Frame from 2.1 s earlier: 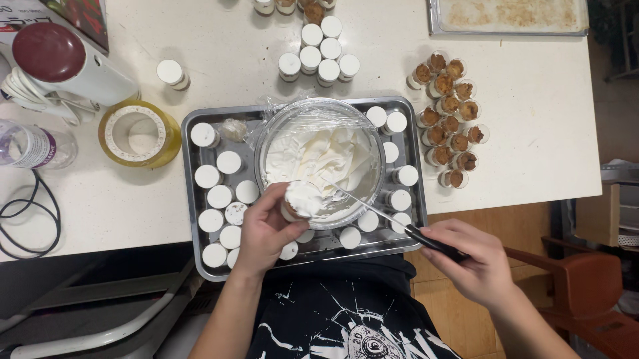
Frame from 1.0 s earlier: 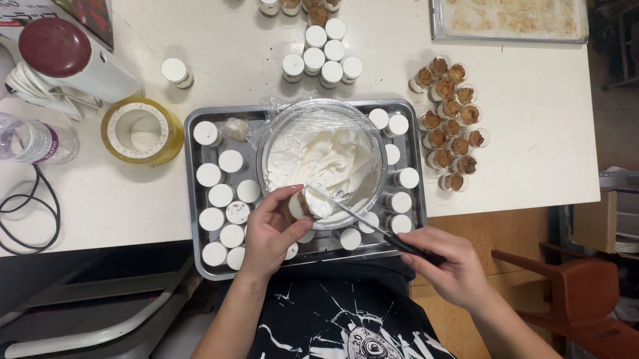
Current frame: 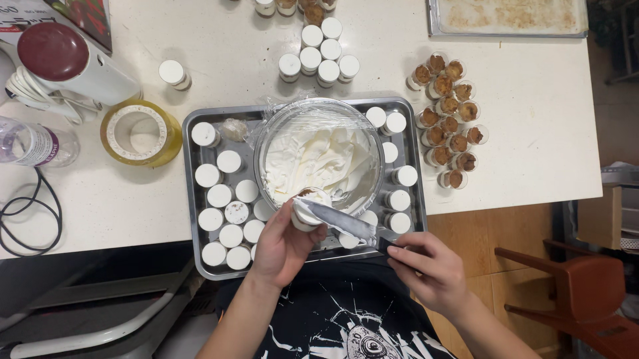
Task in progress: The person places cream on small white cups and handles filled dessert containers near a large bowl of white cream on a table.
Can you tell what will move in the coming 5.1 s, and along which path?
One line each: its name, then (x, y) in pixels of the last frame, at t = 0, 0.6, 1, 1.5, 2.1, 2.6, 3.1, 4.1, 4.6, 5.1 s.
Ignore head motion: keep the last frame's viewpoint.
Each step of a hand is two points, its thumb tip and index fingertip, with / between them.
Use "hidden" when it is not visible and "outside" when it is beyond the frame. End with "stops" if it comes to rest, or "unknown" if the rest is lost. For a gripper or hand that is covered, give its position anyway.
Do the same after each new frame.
kitchen knife with black handle: (367, 230) (367, 229) (355, 248) (372, 232) (359, 242) (361, 175) (350, 197) (387, 228) (370, 229) (361, 229)
small dessert cup topped with white cream: (309, 211) (299, 219) (297, 222) (297, 215) (279, 222) (273, 210) (263, 215) (303, 205) stops
left hand: (285, 203)/(312, 192) (280, 196)/(308, 213) (282, 199)/(307, 215) (279, 200)/(299, 202) (259, 194)/(293, 216) (246, 201)/(280, 200) (225, 201)/(278, 210) (270, 180)/(316, 193) (276, 178)/(320, 197) (278, 179)/(321, 201)
right hand: (392, 263)/(390, 248) (397, 254)/(391, 236) (394, 273)/(384, 256) (398, 263)/(391, 243) (399, 265)/(388, 255) (379, 188)/(374, 175) (377, 212)/(366, 202) (425, 256)/(415, 234) (406, 260)/(402, 239) (392, 255)/(390, 246)

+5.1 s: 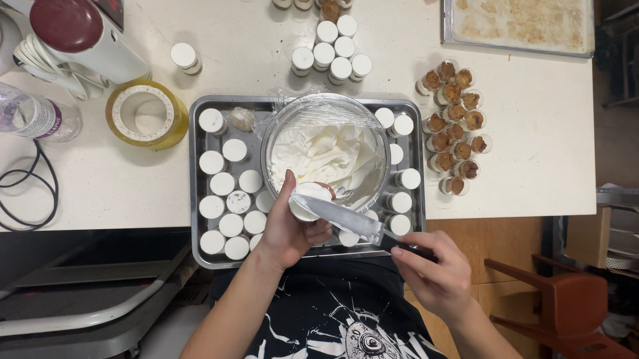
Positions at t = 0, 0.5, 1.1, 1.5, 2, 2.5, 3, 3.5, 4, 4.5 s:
kitchen knife with black handle: (365, 227) (407, 219) (401, 228) (388, 219) (366, 224) (357, 244) (367, 235) (368, 239) (361, 232) (368, 231)
small dessert cup topped with white cream: (310, 201) (289, 193) (272, 193) (315, 208) (317, 202) (316, 199) (317, 211) (312, 207) (321, 221) (316, 214)
left hand: (286, 171)/(327, 196) (256, 171)/(301, 183) (239, 176)/(282, 182) (284, 174)/(321, 192) (280, 173)/(317, 188) (279, 174)/(312, 183) (291, 174)/(325, 199) (287, 175)/(321, 198) (308, 181)/(329, 209) (305, 180)/(331, 208)
right hand: (394, 256)/(394, 246) (429, 255)/(435, 239) (425, 258)/(415, 241) (417, 257)/(410, 233) (393, 261)/(388, 237) (387, 279)/(378, 254) (390, 269)/(390, 247) (399, 270)/(400, 253) (398, 262)/(392, 242) (402, 269)/(395, 247)

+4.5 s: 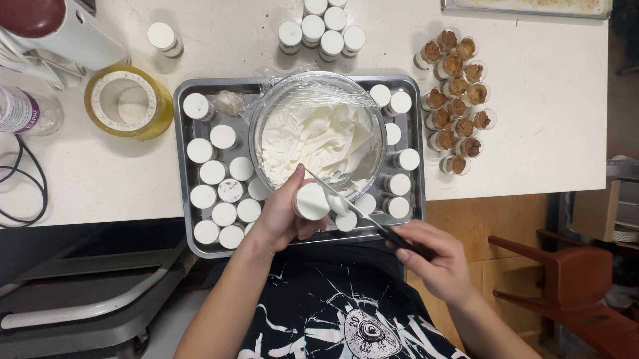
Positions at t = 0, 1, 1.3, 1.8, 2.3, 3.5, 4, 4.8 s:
kitchen knife with black handle: (365, 217) (356, 220) (356, 240) (392, 213) (373, 205) (369, 217) (390, 230) (359, 209)
small dessert cup topped with white cream: (312, 201) (313, 208) (305, 195) (285, 179) (314, 180) (309, 176) (293, 173) (303, 188)
left hand: (298, 166)/(326, 195) (302, 169)/(326, 201) (290, 164)/(315, 197) (252, 161)/(292, 174) (286, 183)/(298, 166) (285, 180)/(292, 165) (261, 169)/(286, 158) (273, 167)/(308, 176)
right hand: (401, 256)/(394, 233) (397, 246)/(388, 228) (396, 263)/(386, 245) (409, 242)/(405, 226) (400, 247)/(394, 220) (404, 256)/(390, 230) (410, 265)/(406, 247) (393, 244)/(379, 219)

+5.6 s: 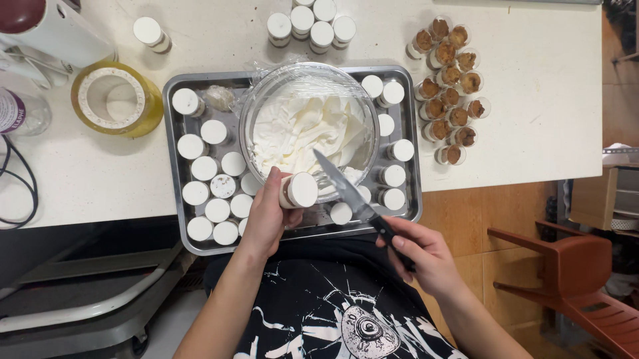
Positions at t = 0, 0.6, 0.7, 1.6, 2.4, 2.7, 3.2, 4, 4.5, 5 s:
kitchen knife with black handle: (363, 209) (374, 220) (392, 237) (366, 208) (331, 259) (356, 217) (343, 192) (384, 243) (376, 211) (353, 197)
small dessert cup topped with white cream: (299, 190) (285, 180) (290, 181) (310, 190) (309, 201) (296, 197) (289, 194) (294, 191) (311, 207) (296, 208)
left hand: (273, 168)/(303, 182) (256, 165)/(289, 171) (261, 167)/(292, 168) (281, 195)/(295, 170) (279, 188)/(305, 182) (268, 195)/(290, 180) (268, 202)/(280, 180) (273, 197)/(284, 176) (306, 226)/(301, 188) (304, 232)/(287, 183)
right hand: (398, 240)/(383, 219) (393, 250)/(387, 234) (411, 268)/(406, 251) (393, 259)/(388, 226) (373, 284)/(365, 266) (392, 250)/(374, 229) (367, 213)/(355, 201) (408, 264)/(388, 263) (395, 251)/(385, 231) (366, 224)/(366, 207)

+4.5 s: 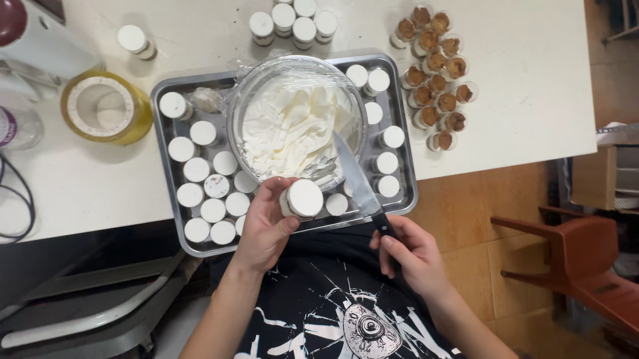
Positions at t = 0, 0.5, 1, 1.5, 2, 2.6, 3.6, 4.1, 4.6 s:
kitchen knife with black handle: (367, 201) (345, 191) (386, 215) (378, 199) (404, 185) (424, 174) (420, 175) (430, 167) (428, 161)
small dessert cup topped with white cream: (302, 199) (287, 202) (204, 170) (169, 74) (195, 68) stops
small dessert cup topped with white cream: hidden hidden outside outside outside outside outside (135, 2) (135, 2)
left hand: (297, 218)/(290, 182) (295, 225)/(277, 178) (223, 183)/(187, 149) (190, 89)/(143, 46) (201, 46)/outside outside outside outside outside
right hand: (389, 239)/(378, 221) (360, 216)/(359, 199) (404, 251)/(401, 231) (395, 233)/(393, 214) (412, 219)/(414, 202) (416, 192)/(413, 178) (421, 204)/(418, 192) (419, 183)/(421, 170) (419, 177)/(418, 164)

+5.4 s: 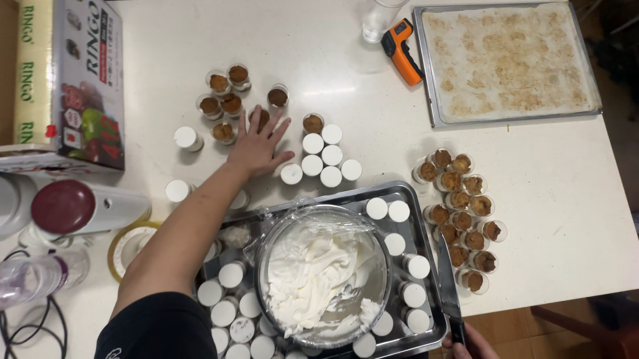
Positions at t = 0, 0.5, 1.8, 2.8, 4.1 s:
kitchen knife with black handle: (449, 297) (447, 294) (481, 305) (395, 305) outside
clear cup of brown dessert: (260, 120) (263, 160) stops
left hand: (293, 155)/(287, 119) (289, 106)/(276, 72) (235, 193)/(226, 186) outside/(276, 353) outside
right hand: (454, 339)/(451, 317) (452, 335)/(454, 314) outside/(481, 336) (429, 325)/(420, 299) outside

